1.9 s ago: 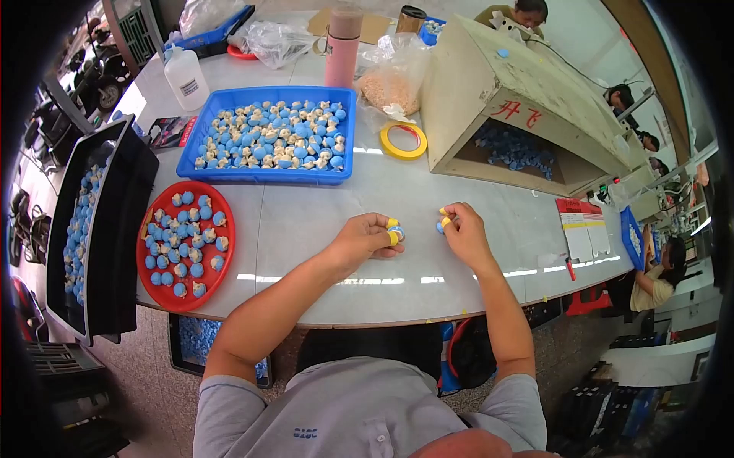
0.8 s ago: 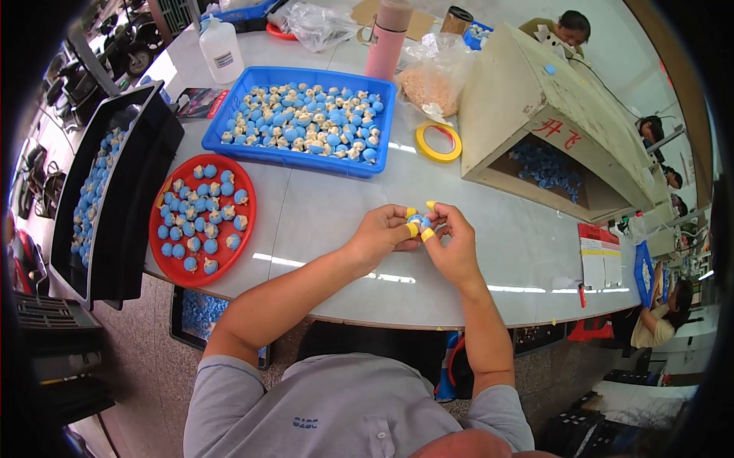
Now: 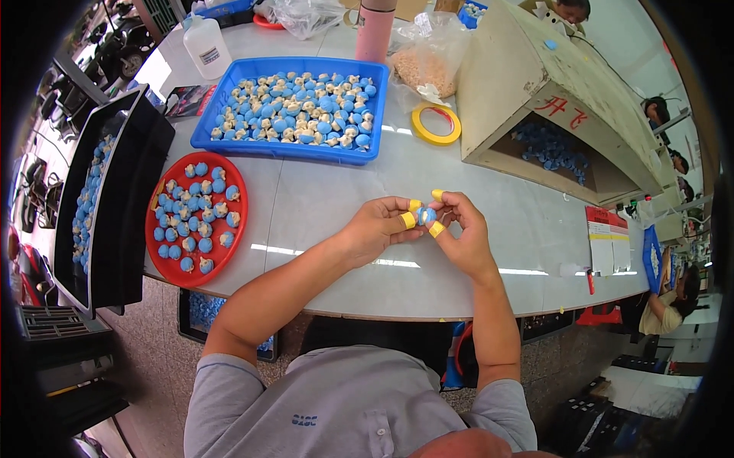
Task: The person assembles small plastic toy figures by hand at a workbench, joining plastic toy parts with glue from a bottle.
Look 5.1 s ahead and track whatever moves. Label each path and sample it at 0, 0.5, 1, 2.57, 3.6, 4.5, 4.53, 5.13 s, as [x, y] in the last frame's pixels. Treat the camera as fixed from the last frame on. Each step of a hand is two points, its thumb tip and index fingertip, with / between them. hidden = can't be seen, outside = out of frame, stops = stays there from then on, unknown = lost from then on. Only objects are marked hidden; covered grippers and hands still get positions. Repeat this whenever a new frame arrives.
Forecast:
right hand: [432, 222]/[436, 196] [434, 227]/[437, 198] [432, 227]/[436, 200] [431, 222]/[434, 204] [433, 223]/[435, 206] [419, 209]/[420, 222] [420, 210]/[421, 222] [426, 209]/[428, 224]

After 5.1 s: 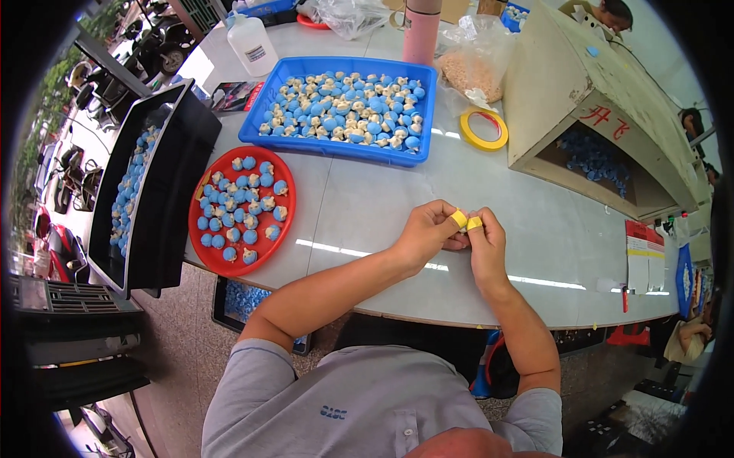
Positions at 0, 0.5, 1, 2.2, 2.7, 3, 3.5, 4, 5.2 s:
blue and cream toy figure: [463, 229] [469, 233] [471, 234] [471, 235] [469, 234] [468, 234] [467, 234] [468, 233] [467, 215]
right hand: [472, 214]/[474, 230] [477, 217]/[480, 234] [479, 218]/[481, 234] [481, 220]/[481, 235] [478, 218]/[480, 234] [479, 218]/[480, 235] [477, 218]/[478, 235] [477, 218]/[478, 234] [481, 212]/[478, 209]

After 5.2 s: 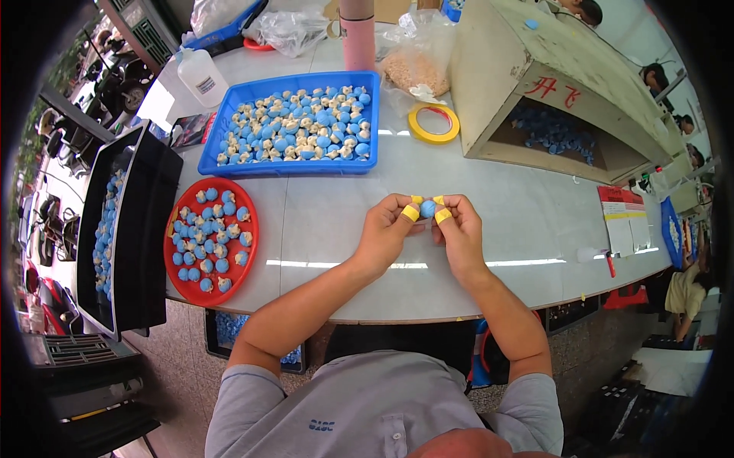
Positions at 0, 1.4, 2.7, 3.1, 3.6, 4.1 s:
blue and cream toy figure: [427, 211] [426, 225] stops
small blue plastic cap piece: [428, 207] [427, 223] stops
left hand: [420, 205]/[420, 203] [422, 224]/[423, 220] stops
right hand: [440, 206]/[437, 204] [435, 225]/[436, 221] stops

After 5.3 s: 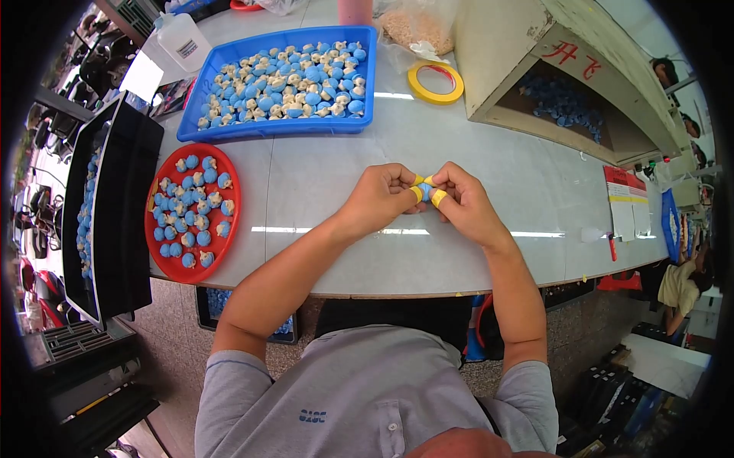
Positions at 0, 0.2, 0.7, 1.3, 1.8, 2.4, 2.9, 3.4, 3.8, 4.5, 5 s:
blue and cream toy figure: [424, 194] [424, 191] [425, 195] [428, 184] [408, 160] [176, 215] hidden hidden hidden hidden hidden
small blue plastic cap piece: [425, 191] [425, 189] [426, 192] [428, 181] [408, 157] hidden hidden hidden hidden hidden hidden
left hand: [420, 189]/[420, 187] [419, 185]/[420, 183] [420, 192]/[421, 187] [423, 183]/[423, 177] [413, 163]/[411, 154] [188, 212]/[166, 198] [192, 205]/[167, 188] [410, 178]/[413, 153] [415, 179]/[414, 158] [421, 185]/[419, 173] [415, 188]/[419, 176]
right hand: [435, 192]/[437, 189] [433, 190]/[435, 187] [435, 193]/[435, 189] [437, 181]/[435, 178] [454, 162]/[448, 153] [446, 172]/[441, 161] [440, 167]/[438, 158] [499, 125]/[505, 117] [496, 87]/[508, 73] [421, 194]/[431, 159] [561, 233]/[587, 239]

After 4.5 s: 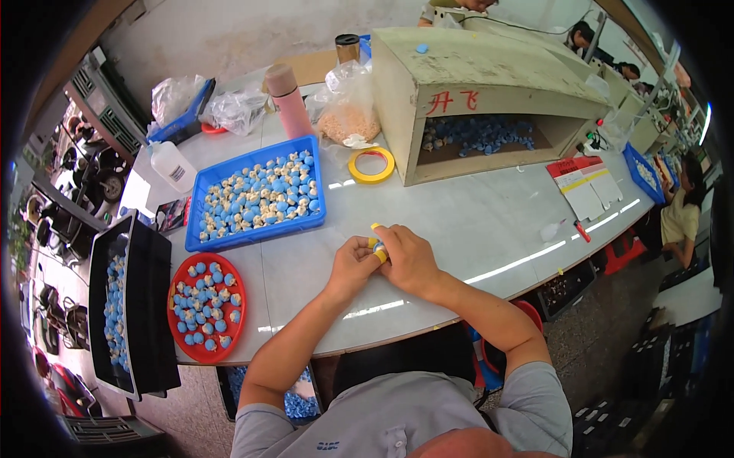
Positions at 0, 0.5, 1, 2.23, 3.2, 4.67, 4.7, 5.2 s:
blue and cream toy figure: [375, 245] [379, 255] [390, 267] [397, 279] stops
small translucent glue bottle: [549, 231] [549, 231] [509, 233] [423, 284] [422, 291] stops
left hand: [382, 252]/[380, 243] [377, 255]/[379, 246] [389, 269]/[393, 259] [396, 283]/[399, 275] [390, 279]/[395, 272] stops
right hand: [383, 259]/[380, 229] [520, 245]/[547, 238] [503, 232]/[511, 229] [413, 285]/[419, 275] [412, 290]/[419, 281] stops

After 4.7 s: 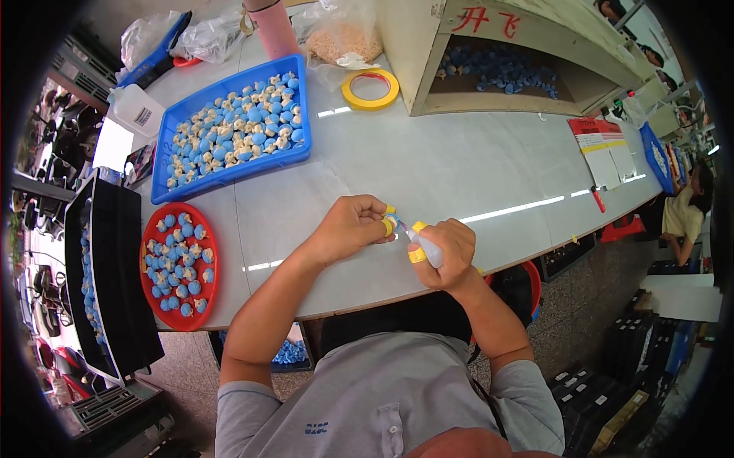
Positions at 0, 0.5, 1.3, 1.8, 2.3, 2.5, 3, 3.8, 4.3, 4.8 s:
blue and cream toy figure: [391, 222] [391, 221] [392, 220] [392, 222] [392, 222] [393, 224] [391, 218] [388, 201] [383, 203] [376, 182]
small translucent glue bottle: [428, 248] [426, 247] [439, 246] [431, 242] [432, 243] [428, 241] [450, 235] [571, 190] stops
left hand: [388, 227]/[391, 218] [389, 226]/[391, 218] [390, 222]/[392, 216] [388, 229]/[393, 216] [388, 228]/[394, 216] [389, 230]/[395, 218] [388, 223]/[393, 215] [386, 205]/[389, 194] [384, 207]/[385, 194] [376, 185]/[374, 175]
right hand: [414, 242]/[424, 233] [411, 242]/[422, 234] [425, 240]/[432, 229] [417, 237]/[425, 226] [419, 239]/[426, 227] [414, 237]/[421, 225] [436, 235]/[445, 220] [561, 187]/[568, 183] [530, 154]/[536, 147] [484, 96]/[483, 88]

